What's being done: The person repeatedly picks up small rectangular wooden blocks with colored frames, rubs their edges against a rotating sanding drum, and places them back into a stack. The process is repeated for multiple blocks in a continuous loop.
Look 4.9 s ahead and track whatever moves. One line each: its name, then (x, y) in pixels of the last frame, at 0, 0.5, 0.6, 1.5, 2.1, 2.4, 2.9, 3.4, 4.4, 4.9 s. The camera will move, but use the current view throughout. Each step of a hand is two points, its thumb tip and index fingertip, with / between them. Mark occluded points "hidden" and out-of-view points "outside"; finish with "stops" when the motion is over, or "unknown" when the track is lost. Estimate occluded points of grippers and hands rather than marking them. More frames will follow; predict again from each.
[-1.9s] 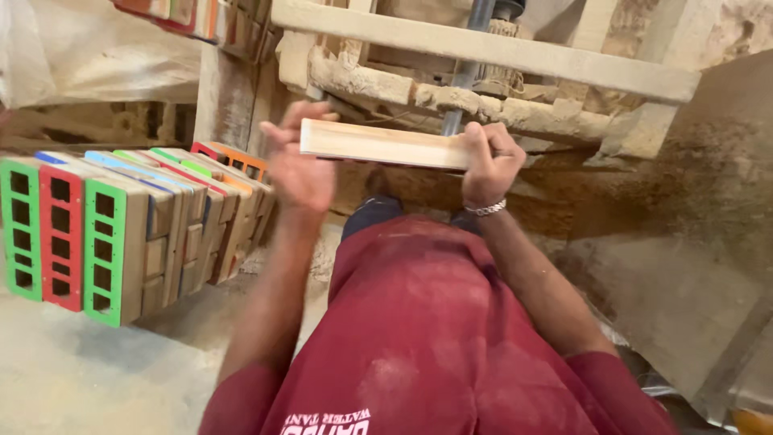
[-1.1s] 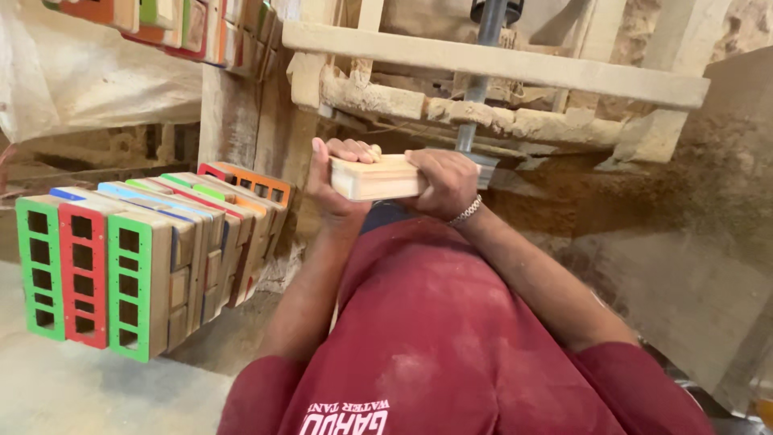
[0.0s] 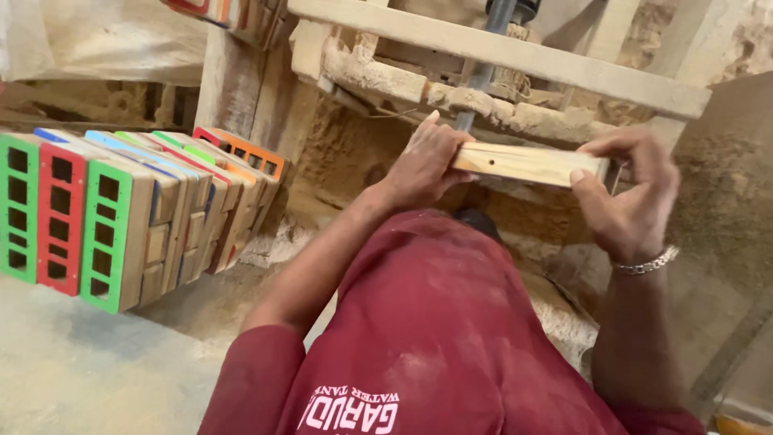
wooden block with red frame and pale sides: (529, 164) (490, 171) (472, 170) (403, 148) (397, 160) (378, 151) (375, 149) (541, 162) outside hidden
left hand: (470, 178)/(468, 140) (436, 167)/(445, 145) (423, 167)/(428, 145) (286, 114)/(342, 100) (314, 115)/(345, 137) (317, 105)/(351, 125) (318, 125)/(354, 116) (502, 126)/(503, 111) (500, 175)/(499, 178) (338, 174)/(319, 165)
right hand: (589, 167)/(602, 149) (531, 154)/(539, 159) (510, 153)/(519, 157) (492, 133)/(504, 137) (405, 156)/(407, 140) (393, 147)/(405, 129) (378, 157)/(390, 132) (531, 201)/(568, 176) outside (701, 135)/(726, 129)

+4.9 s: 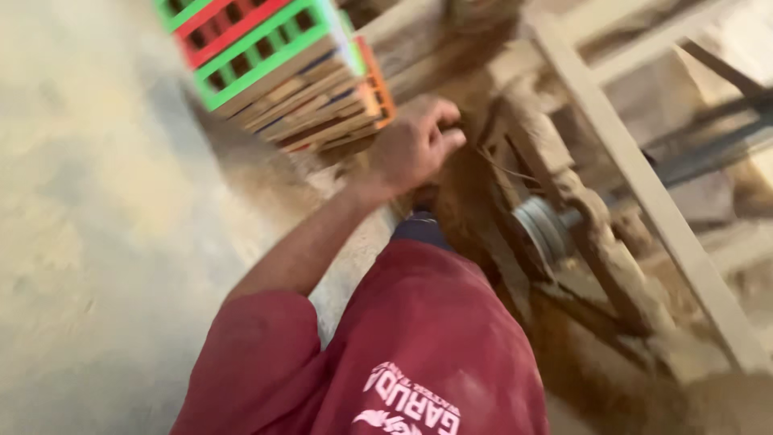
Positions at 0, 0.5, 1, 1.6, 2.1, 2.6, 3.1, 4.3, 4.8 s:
wooden block with green frame: (266, 58) (233, 71) (414, 177) (553, 337) (578, 299) (533, 251) (495, 181) (510, 185) (609, 248)
left hand: (453, 144)/(445, 125) (248, 116)/(218, 101) (382, 213)/(369, 195) (556, 316)/(562, 277) (563, 218)/(548, 223) (523, 185)/(509, 184) (443, 94)/(449, 106) (467, 120)/(484, 158) (531, 246)/(549, 213)
right hand: (720, 346)/(743, 357) (616, 304)/(635, 303) (551, 260)/(554, 247) (611, 351)/(604, 355) (621, 310)/(629, 329) (576, 268)/(579, 279) (549, 204)/(546, 211) (498, 193)/(517, 187) (557, 249)/(583, 238)

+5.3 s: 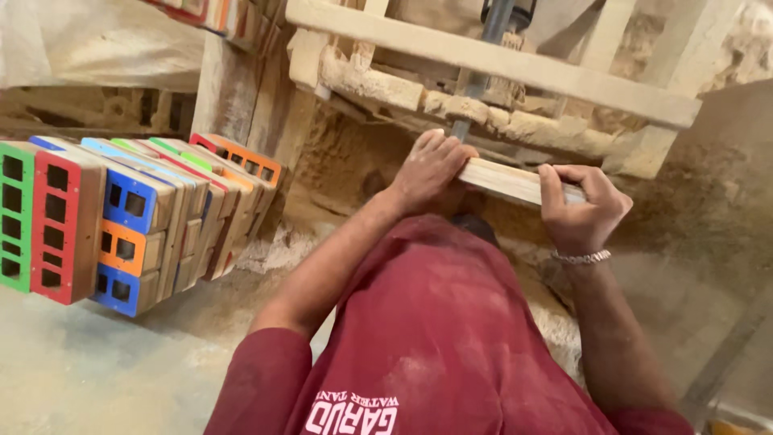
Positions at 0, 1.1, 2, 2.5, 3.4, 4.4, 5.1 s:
wooden block with green frame: (517, 185) (399, 137) (387, 157) (367, 128) outside hidden hidden
wooden block with red frame and orange-toned side: (60, 226) (60, 226) (60, 226) (60, 226) (60, 226) (60, 226) (94, 237)
left hand: (469, 183)/(473, 157) (292, 123)/(327, 87) (324, 118)/(361, 138) (349, 118)/(312, 95) (672, 214)/(679, 208) (395, 142)/(408, 128) (138, 252)/(101, 253)
right hand: (548, 170)/(557, 178) (485, 129)/(487, 139) (390, 166)/(414, 141) (368, 156)/(385, 131) (765, 263)/outside unknown

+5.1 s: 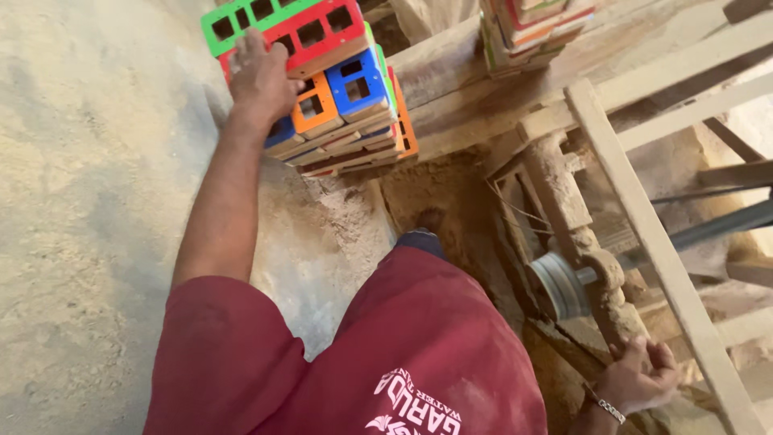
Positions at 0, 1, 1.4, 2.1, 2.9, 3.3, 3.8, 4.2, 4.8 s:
wooden block with red frame and orange-toned side: (302, 43) (597, 389) (644, 368) (577, 298) (593, 288) (578, 285) (574, 260) (716, 375) (626, 378)
left hand: (305, 84)/(284, 57) (597, 401)/(627, 370) (628, 269)/(612, 274) (572, 223)/(557, 223) (559, 192)/(566, 226) (542, 193)/(545, 221) (567, 199)/(567, 223) (600, 330)/(630, 305) (567, 326)/(600, 317)
right hand: (641, 341)/(658, 344) (639, 405)/(622, 400) (686, 389)/(691, 408) (613, 328)/(605, 333) (589, 316)/(615, 326) (556, 276)/(590, 283) (548, 262)/(586, 259) (702, 403)/(742, 392) (662, 401)/(658, 413)

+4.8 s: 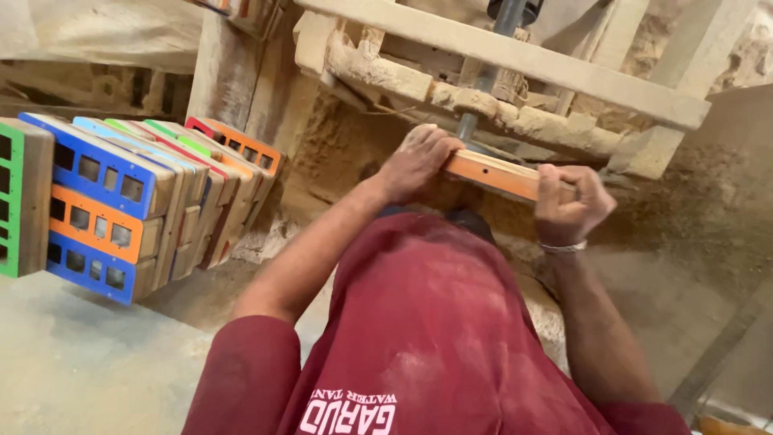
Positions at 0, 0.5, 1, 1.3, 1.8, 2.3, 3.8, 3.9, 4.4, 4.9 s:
wooden block with red frame and orange-toned side: (505, 178) (423, 149) (412, 127) (407, 138) (390, 142) (368, 126) outside outside hidden hidden
wooden block with green frame: (17, 198) (17, 198) (17, 198) (17, 198) (17, 198) (17, 198) (17, 198) (17, 198) (17, 198) outside
left hand: (450, 176)/(460, 146) (372, 146)/(384, 120) (299, 100)/(334, 77) (332, 83)/(356, 104) (337, 95)/(358, 114) (323, 88)/(347, 99) (501, 201)/(500, 205) (495, 197)/(494, 202) (361, 151)/(365, 158) (38, 184)/outside
right hand: (550, 168)/(557, 179) (464, 142)/(466, 148) (502, 123)/(492, 135) (420, 168)/(453, 147) (405, 146)/(421, 130) (385, 136)/(395, 115) outside outside (624, 80)/(663, 63) (555, 158)/(582, 140)

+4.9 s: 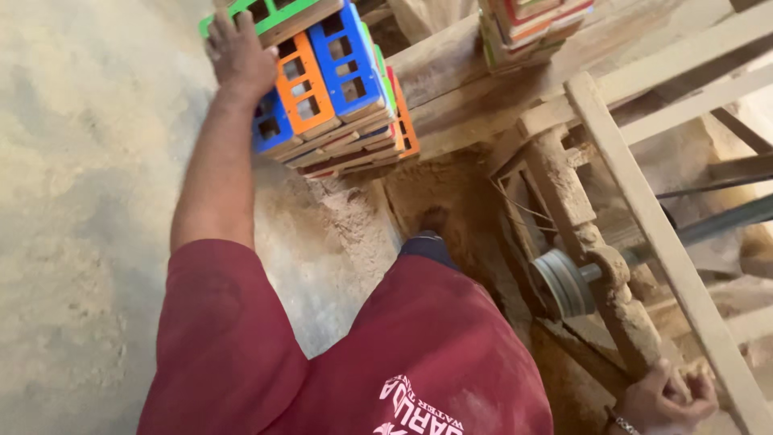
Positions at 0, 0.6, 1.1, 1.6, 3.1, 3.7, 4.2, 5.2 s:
wooden block with green frame: (272, 14) (380, 70) (587, 363) (637, 369) (582, 264) (573, 288) (577, 266) (652, 409)
left hand: (275, 44)/(243, 9) (362, 120)/(354, 95) (593, 385)/(610, 377) (622, 275)/(605, 280) (520, 166)/(549, 199) (545, 193)/(551, 227) (564, 202)/(567, 230) (592, 364)/(625, 346)
right hand: (662, 375)/(697, 382) (640, 358)/(663, 361) (646, 384)/(613, 373) (686, 402)/(685, 415) (636, 306)/(624, 307) (563, 284)/(584, 282) (560, 270)/(599, 267) (688, 434)/(683, 424)

